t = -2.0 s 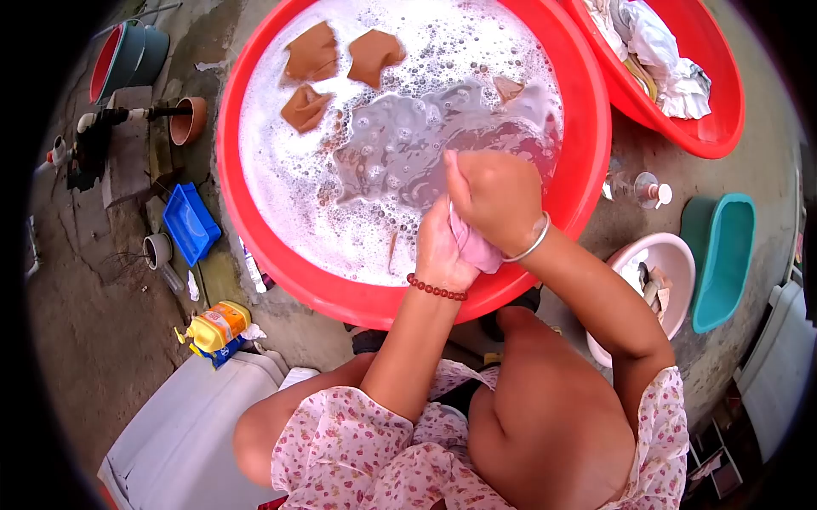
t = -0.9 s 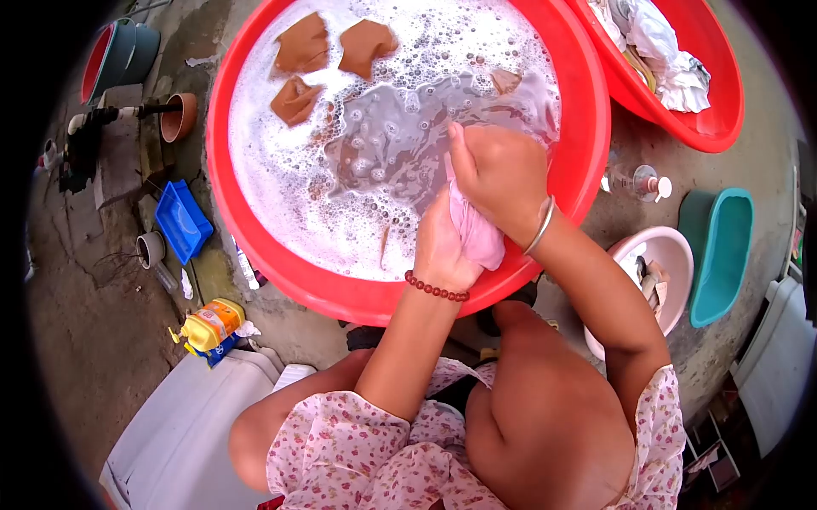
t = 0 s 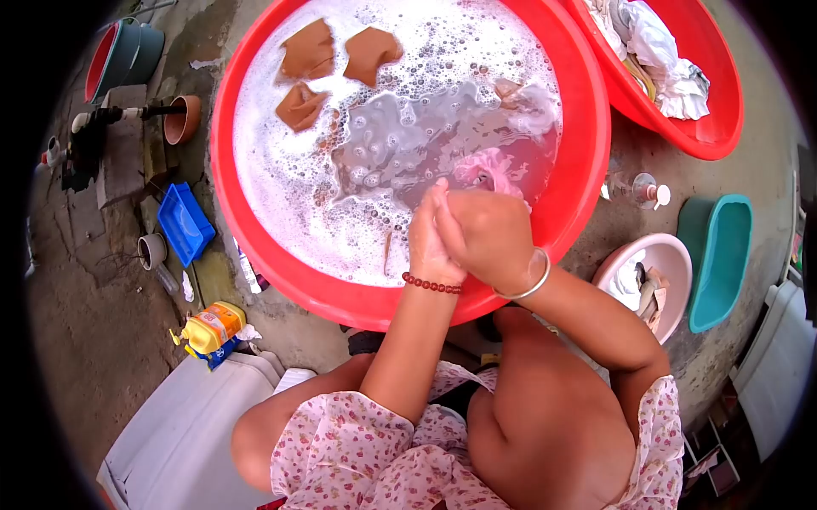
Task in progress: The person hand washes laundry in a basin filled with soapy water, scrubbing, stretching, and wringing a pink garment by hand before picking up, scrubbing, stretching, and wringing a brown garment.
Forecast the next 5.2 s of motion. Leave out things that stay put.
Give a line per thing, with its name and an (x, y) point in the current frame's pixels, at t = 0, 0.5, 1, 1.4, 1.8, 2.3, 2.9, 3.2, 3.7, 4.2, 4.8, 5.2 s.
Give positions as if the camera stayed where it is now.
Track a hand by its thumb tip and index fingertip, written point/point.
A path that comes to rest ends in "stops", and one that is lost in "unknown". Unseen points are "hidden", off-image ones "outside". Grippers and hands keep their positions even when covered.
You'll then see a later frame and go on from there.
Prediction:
pink garment: (488, 175) (484, 191) (480, 237) (475, 201) (480, 182) (480, 239) (472, 250) (486, 199) (475, 232) (478, 212) (472, 184) (478, 185)
left hand: (435, 182)/(456, 182) (436, 182)/(442, 204) (450, 186)/(479, 178) (444, 180)/(448, 175) (423, 183)/(447, 186) (444, 191)/(470, 187) (442, 195)/(466, 186) (438, 191)/(461, 190) (447, 188)/(470, 180) (445, 176)/(466, 173) (428, 180)/(447, 178) (431, 189)/(452, 193)
right hand: (437, 208)/(455, 225) (427, 224)/(447, 238) (450, 159)/(472, 179) (470, 153)/(485, 174) (433, 211)/(457, 215) (456, 174)/(473, 196) (440, 177)/(458, 194) (420, 225)/(444, 237) (447, 168)/(464, 185) (463, 137)/(496, 167) (428, 202)/(459, 215) (428, 201)/(454, 216)

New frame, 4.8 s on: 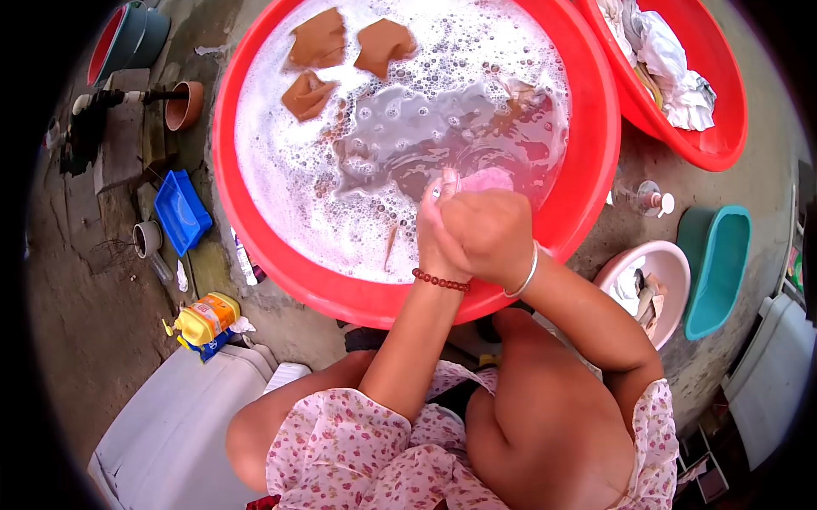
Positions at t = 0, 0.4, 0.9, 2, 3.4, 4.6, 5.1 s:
pink garment: (485, 182) (489, 183) (463, 176) (450, 161) (359, 370) (421, 159) (466, 192)
left hand: (439, 175)/(459, 175) (440, 185)/(461, 191) (438, 164)/(418, 140) (399, 151)/(396, 132) (115, 280)/(98, 221) (407, 183)/(451, 172) (430, 174)/(466, 151)
right hand: (440, 198)/(471, 212) (439, 197)/(464, 213) (471, 154)/(485, 148) (485, 133)/(495, 122) unknown

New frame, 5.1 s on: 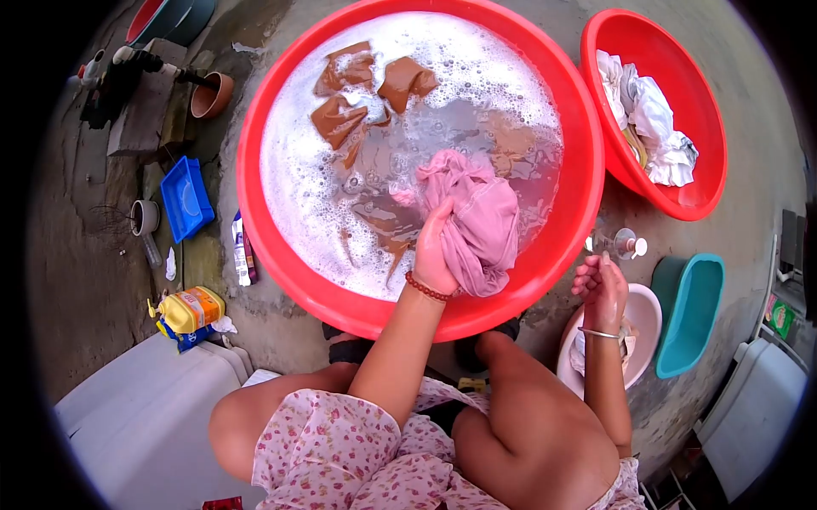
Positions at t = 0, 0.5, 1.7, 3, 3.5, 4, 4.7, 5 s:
pink garment: (472, 219) (453, 192) (463, 199) (455, 183) (431, 195) (455, 212) (455, 197) (459, 219)
left hand: (446, 199)/(476, 185) (429, 194)/(451, 171) (429, 189)/(457, 162) (393, 178)/(418, 162) (429, 203)/(452, 197) (429, 194)/(457, 188) (429, 194)/(457, 200) (446, 200)/(471, 190)
right hand: (606, 259)/(589, 263) (646, 249)/(627, 251) (616, 248)/(600, 266) (504, 157)/(485, 149) (437, 210)/(453, 198) (462, 197)/(470, 199) (418, 268)/(427, 263) (463, 181)/(475, 189)

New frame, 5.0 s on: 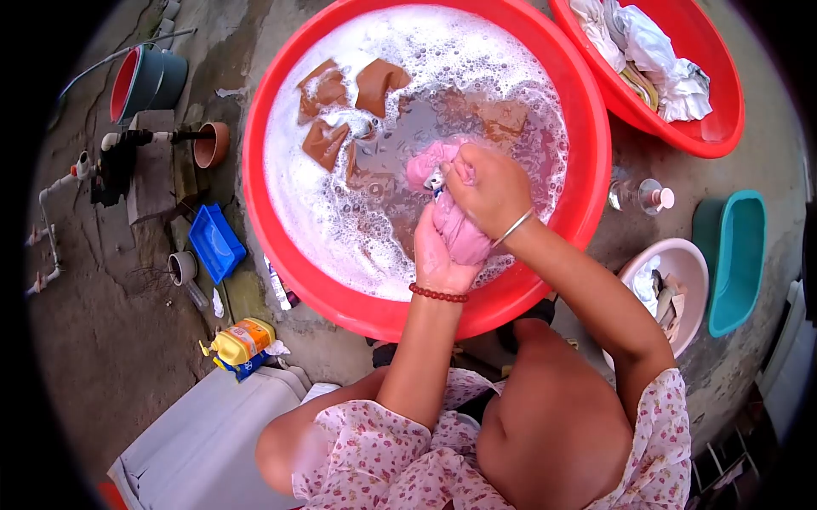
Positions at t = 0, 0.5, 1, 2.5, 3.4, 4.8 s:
pink garment: (453, 214) (457, 207) (461, 180) (459, 201) (446, 196) (459, 200)
left hand: (438, 197)/(462, 180) (405, 190)/(430, 168) (427, 206)/(462, 196) (446, 203)/(469, 186) (390, 184)/(425, 158) (428, 187)/(447, 171)
right hand: (445, 176)/(462, 180) (463, 176)/(454, 174) (424, 266)/(433, 256) (462, 188)/(469, 186) (473, 186)/(456, 190) (495, 177)/(478, 182)

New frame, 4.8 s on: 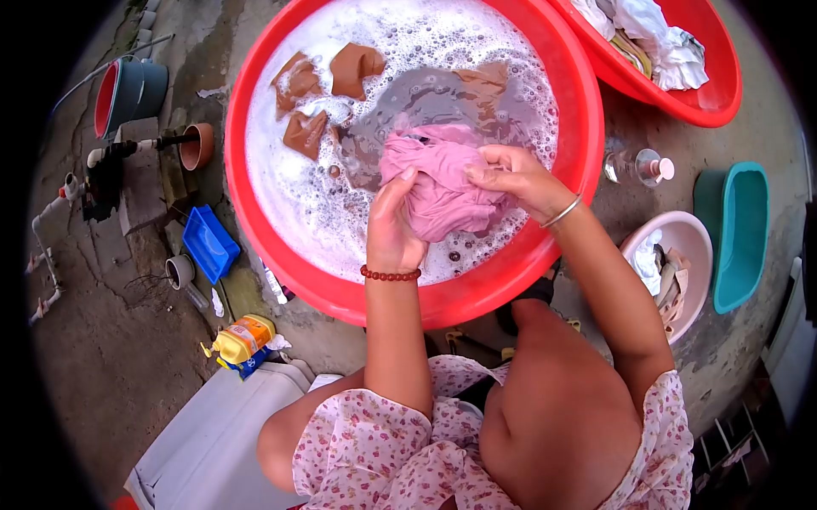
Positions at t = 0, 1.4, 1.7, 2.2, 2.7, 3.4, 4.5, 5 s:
pink garment: (438, 182) (452, 171) (465, 215) (452, 197) (437, 172) (452, 227) (451, 201) (444, 215)
left hand: (404, 171)/(424, 153) (419, 189)/(442, 174) (437, 180)/(462, 168) (412, 173)/(451, 158) (406, 172)/(431, 154) (437, 189)/(458, 187) (440, 177)/(465, 177) (426, 194)/(450, 194)
right hand: (474, 155)/(458, 161) (433, 197)/(450, 201) (448, 162)/(465, 167) (453, 148)/(444, 160) (460, 148)/(482, 136) (434, 191)/(450, 196) (423, 233)/(435, 234) (445, 174)/(464, 173)

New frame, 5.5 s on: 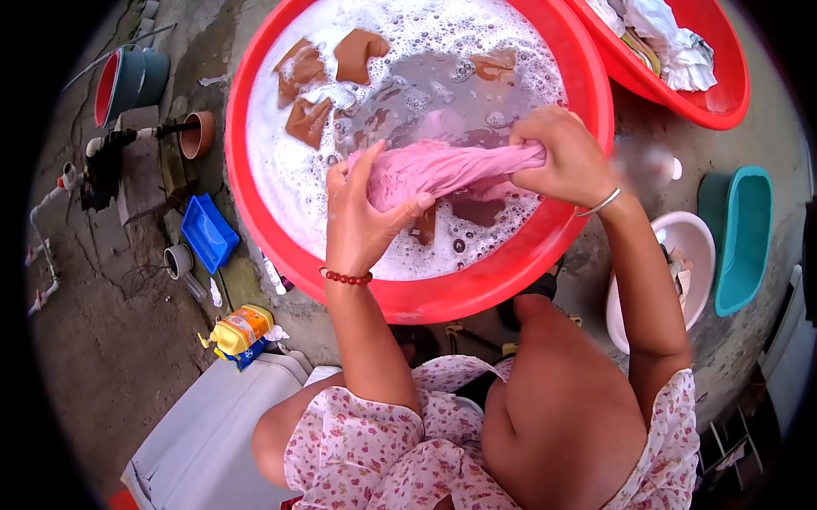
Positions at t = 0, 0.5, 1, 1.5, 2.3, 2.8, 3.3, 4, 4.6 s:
pink garment: (438, 172) (424, 163) (468, 177) (474, 243) (457, 182) (462, 202) (482, 225) (478, 175) (482, 207)
left hand: (412, 196)/(375, 149) (368, 167)/(415, 138) (426, 182)/(460, 176) (446, 191)/(471, 188) (415, 159)/(454, 147) (418, 170)/(425, 152) (451, 184)/(474, 173) (435, 191)/(458, 188) (453, 174)/(484, 171)
right hand: (516, 177)/(520, 150) (456, 185)/(452, 161) (431, 222)/(446, 223) (436, 208)/(451, 209) (464, 198)/(452, 148) (418, 256)/(429, 245) (442, 203)/(455, 199) (428, 231)/(442, 224) (456, 130)/(479, 143)

